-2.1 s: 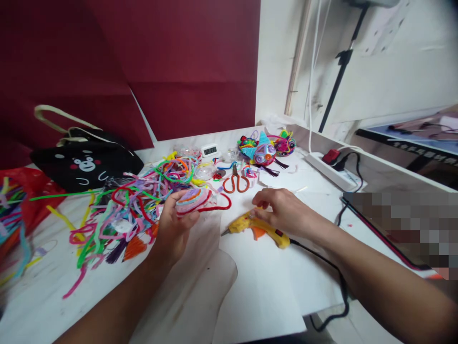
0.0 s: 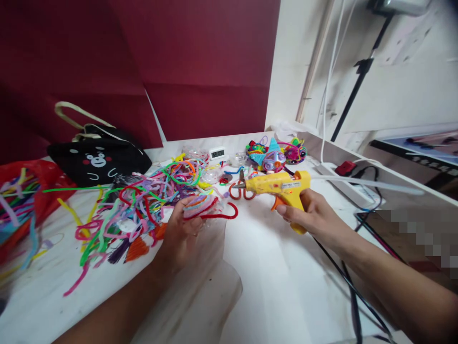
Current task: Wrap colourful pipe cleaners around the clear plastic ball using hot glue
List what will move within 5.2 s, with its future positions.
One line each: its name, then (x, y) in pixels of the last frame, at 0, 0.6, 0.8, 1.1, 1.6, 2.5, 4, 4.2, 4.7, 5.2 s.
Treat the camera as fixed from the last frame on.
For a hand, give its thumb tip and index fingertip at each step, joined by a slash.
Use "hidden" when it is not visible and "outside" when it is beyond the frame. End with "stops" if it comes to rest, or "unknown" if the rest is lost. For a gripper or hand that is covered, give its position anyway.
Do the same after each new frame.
yellow hot glue gun: (281, 185) (271, 213) (270, 217) (269, 219) (267, 221) (267, 220) (268, 218) (267, 223) (267, 221) (269, 216)
left hand: (204, 215)/(197, 199) (212, 220)/(200, 202) stops
right hand: (270, 208)/(280, 205) (259, 236)/(257, 232) (259, 240)/(261, 242) (259, 241)/(261, 238) (259, 242)/(257, 238) (260, 241)/(262, 241) (262, 238)/(266, 240) (261, 244)/(265, 242) (262, 240)/(267, 238) (262, 237)/(271, 239)

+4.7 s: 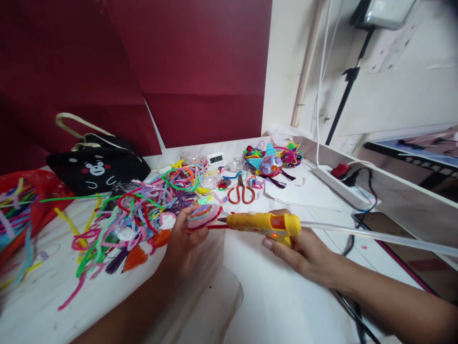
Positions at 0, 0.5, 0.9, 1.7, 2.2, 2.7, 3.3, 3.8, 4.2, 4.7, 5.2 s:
clear plastic ball wrapped in pipe cleaners: (204, 216) (203, 216) (205, 216) (204, 217) (204, 217) (204, 218) (204, 217) (205, 218) (197, 210) (189, 209) (193, 211)
yellow hot glue gun: (266, 224) (268, 219) (267, 224) (269, 216) (269, 218) (269, 217) (270, 216) (270, 223) (271, 202) (264, 211) (259, 228)
left hand: (211, 224)/(200, 209) (210, 225)/(200, 209) (212, 225)/(201, 209) (209, 230)/(200, 210) (210, 230)/(201, 210) (208, 230)/(200, 210) (209, 229)/(200, 209) (211, 230)/(201, 211) (205, 220)/(194, 204) (194, 216)/(182, 202) (201, 221)/(186, 204)
right hand: (261, 243)/(266, 241) (262, 240)/(270, 243) (262, 245)/(266, 243) (263, 235)/(269, 239) (263, 239)/(269, 242) (264, 236)/(269, 241) (263, 237)/(267, 238) (263, 243)/(264, 240) (261, 222)/(269, 235) (259, 226)/(275, 243) (254, 243)/(268, 250)

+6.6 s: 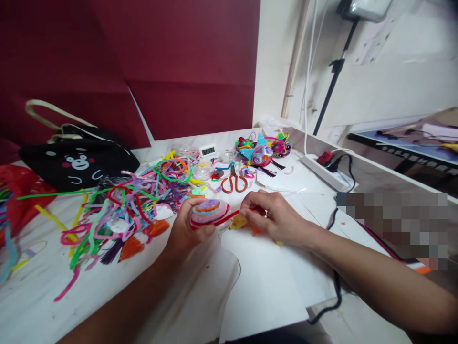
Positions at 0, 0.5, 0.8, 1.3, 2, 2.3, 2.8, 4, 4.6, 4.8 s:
clear plastic ball wrapped in pipe cleaners: (210, 212) (215, 218) (217, 220) (219, 223) (220, 231) (219, 228) (222, 220) (219, 217) stops
left hand: (217, 224)/(205, 203) (220, 230)/(212, 206) (220, 232)/(216, 207) (218, 239)/(219, 210) (211, 250)/(222, 210) (215, 248)/(218, 206) (215, 235)/(216, 203) (230, 230)/(212, 209) (227, 225)/(211, 209) (227, 224)/(212, 209)
right hand: (243, 211)/(247, 219) (239, 215)/(246, 221) (235, 220)/(245, 224) (232, 231)/(243, 226) (241, 242)/(239, 224) (238, 240)/(239, 225) (240, 233)/(241, 216) (221, 233)/(240, 223) (232, 221)/(243, 225) (230, 220)/(245, 228)

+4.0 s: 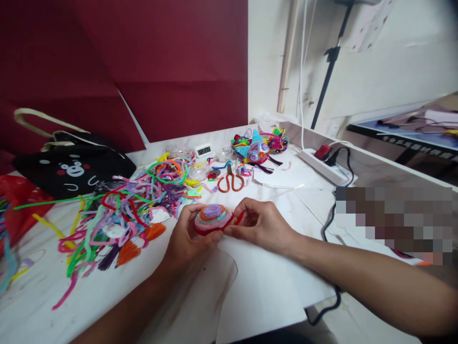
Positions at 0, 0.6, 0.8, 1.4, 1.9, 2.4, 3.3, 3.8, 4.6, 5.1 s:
left hand: (224, 232)/(206, 211) (220, 227)/(205, 211) (220, 226)/(206, 211) (218, 226)/(205, 210) (216, 228)/(204, 210) (216, 230)/(207, 210) (210, 236)/(212, 214) (212, 239)/(215, 213) (223, 233)/(211, 209) (223, 230)/(215, 206)
right hand: (214, 236)/(235, 224) (225, 223)/(237, 226) (223, 222)/(240, 229) (221, 219)/(235, 228) (222, 218)/(235, 227) (221, 222)/(238, 225) (224, 231)/(240, 226) (229, 236)/(240, 224) (222, 226)/(240, 223) (229, 223)/(240, 225)

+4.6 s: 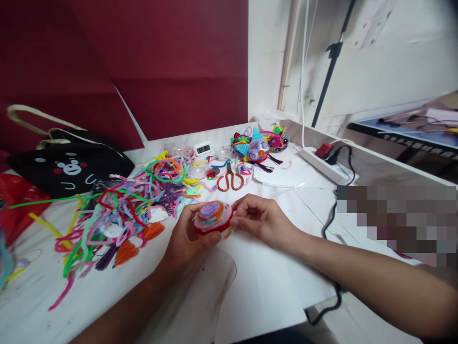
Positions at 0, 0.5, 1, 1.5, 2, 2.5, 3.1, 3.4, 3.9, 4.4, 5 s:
clear plastic ball wrapped in pipe cleaners: (213, 218) (215, 216) (211, 221) (211, 224) (209, 225) (197, 214) (190, 204) (184, 203) (185, 201) (188, 206) (192, 207)
yellow hot glue gun: (254, 218) (254, 218) (254, 218) (254, 218) (254, 218) (247, 217) (245, 218) (241, 213) (244, 184) (246, 181) (250, 195)
left hand: (222, 233)/(210, 209) (222, 230)/(215, 205) (225, 234)/(213, 207) (227, 237)/(213, 207) (221, 236)/(213, 206) (207, 223)/(199, 199) (199, 213)/(187, 191) (194, 209)/(181, 190) (193, 207)/(182, 192) (199, 209)/(189, 194) (205, 214)/(193, 196)
right hand: (221, 226)/(239, 222) (229, 222)/(239, 225) (227, 230)/(234, 234) (231, 232)/(234, 235) (228, 228)/(233, 230) (258, 226)/(264, 221) (259, 233)/(264, 226) (256, 226)/(260, 218) (252, 206)/(259, 197) (247, 201)/(257, 201) (246, 213)/(252, 201)

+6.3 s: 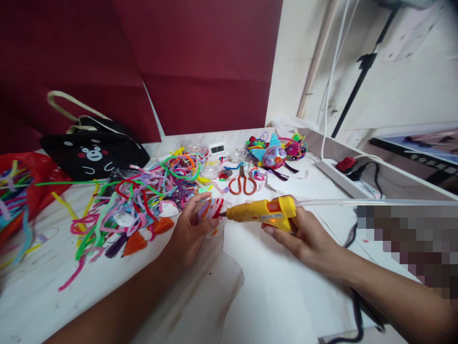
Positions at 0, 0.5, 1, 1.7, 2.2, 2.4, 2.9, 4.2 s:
left hand: (225, 218)/(210, 195) (225, 218)/(210, 196) (224, 220)/(211, 197) (224, 218)/(211, 196) (225, 220)/(211, 195) (223, 220)/(210, 195) (221, 222)/(208, 194) (219, 226)/(198, 189)
right hand: (264, 229)/(264, 218) (273, 229)/(273, 226) (274, 226)/(271, 224) (272, 229)/(269, 227) stops

